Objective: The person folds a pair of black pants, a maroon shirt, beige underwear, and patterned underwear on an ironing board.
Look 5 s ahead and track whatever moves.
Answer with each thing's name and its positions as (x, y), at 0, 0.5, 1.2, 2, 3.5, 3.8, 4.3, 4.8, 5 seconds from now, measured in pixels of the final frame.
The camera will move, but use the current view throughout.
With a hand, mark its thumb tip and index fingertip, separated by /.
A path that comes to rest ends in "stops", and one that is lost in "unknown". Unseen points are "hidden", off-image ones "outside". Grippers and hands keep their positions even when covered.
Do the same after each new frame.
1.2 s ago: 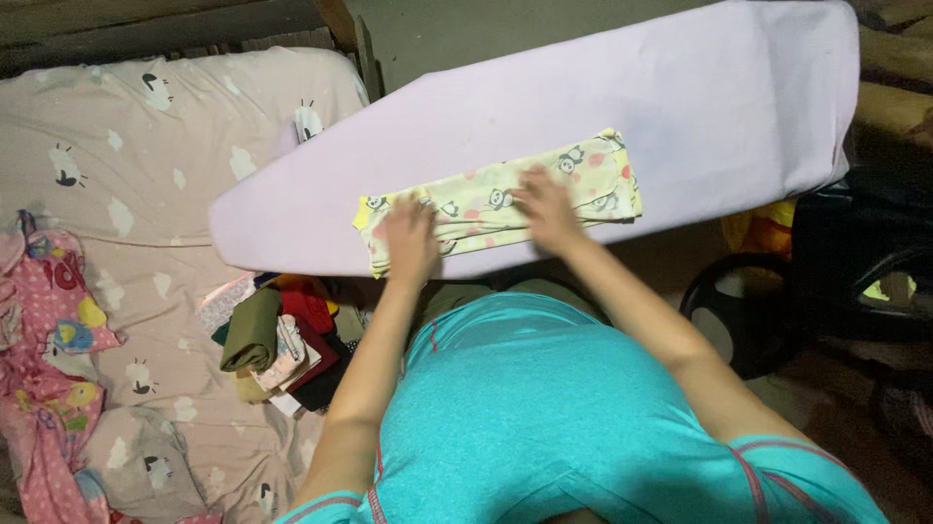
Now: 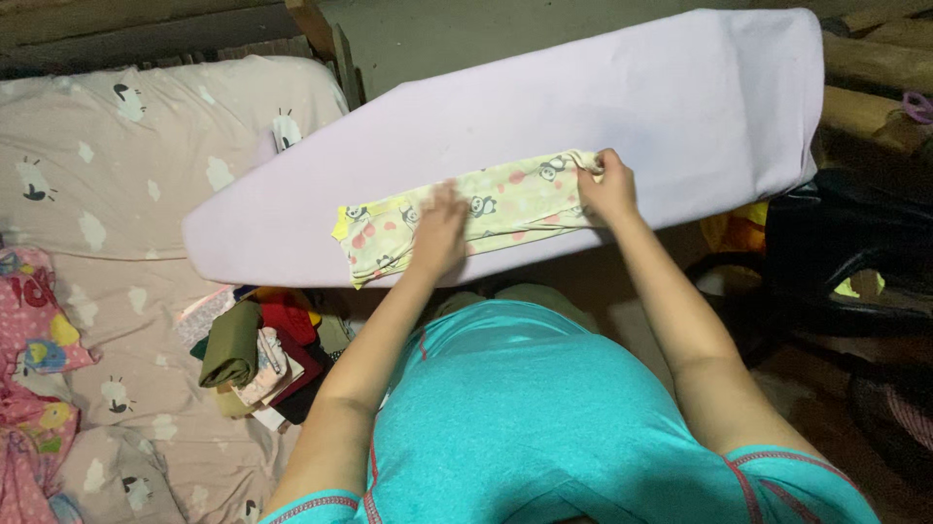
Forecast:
pale yellow panda-print garment: (484, 213) (439, 221) (431, 227) (448, 209) (456, 194) (462, 192) (438, 287) (325, 374) (317, 373)
left hand: (460, 230)/(465, 198) (481, 221)/(468, 192) (481, 244)/(441, 199) (473, 181)/(468, 178) (438, 211)/(408, 201) (448, 217)/(421, 203) (418, 305)/(412, 293) (295, 401)/(268, 403) (292, 394)/(282, 383)
right hand: (575, 169)/(594, 159) (504, 190)/(502, 164) (465, 175)/(459, 143) (522, 191)/(540, 158) (437, 179)/(427, 149) (480, 178)/(493, 147) (462, 279)/(465, 269) (379, 354)/(372, 332) (409, 332)/(406, 309)

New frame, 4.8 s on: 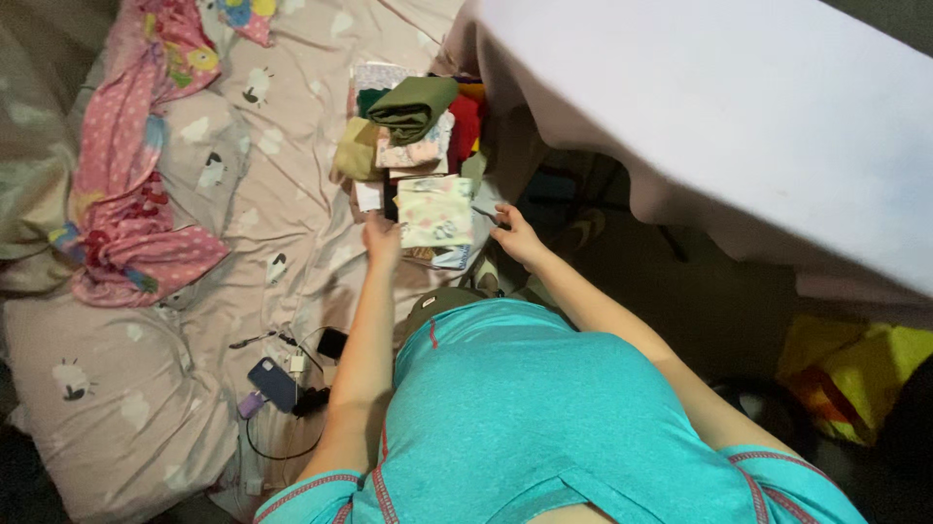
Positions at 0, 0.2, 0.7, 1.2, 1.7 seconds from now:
left hand: (400, 215)/(378, 199) (398, 207)/(392, 193) (548, 174)/(562, 147) (628, 161)/(649, 115) (635, 167)/(648, 120)
right hand: (493, 228)/(496, 207) (529, 229)/(535, 209) (671, 206)/(690, 191) (676, 186)/(718, 159) (694, 186)/(730, 157)

